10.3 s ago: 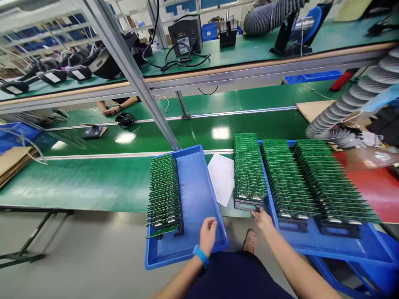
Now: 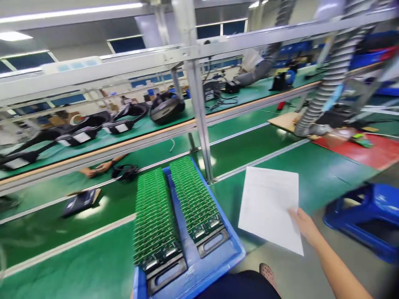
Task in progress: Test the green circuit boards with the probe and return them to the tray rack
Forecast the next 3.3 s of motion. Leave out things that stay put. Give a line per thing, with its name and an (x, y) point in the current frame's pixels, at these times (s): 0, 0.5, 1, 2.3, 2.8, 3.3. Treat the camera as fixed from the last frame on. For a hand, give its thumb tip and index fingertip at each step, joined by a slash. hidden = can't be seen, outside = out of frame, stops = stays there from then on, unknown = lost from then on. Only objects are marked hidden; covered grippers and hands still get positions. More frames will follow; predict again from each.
white paper form: (271, 207) (317, 199) (395, 225) (316, 159) (321, 171) (328, 164)
black power cord: hidden hidden (348, 70) (348, 70) outside outside
right hand: (288, 210)/(287, 210) (353, 204)/(336, 201) outside (370, 56)/(360, 58) outside outside

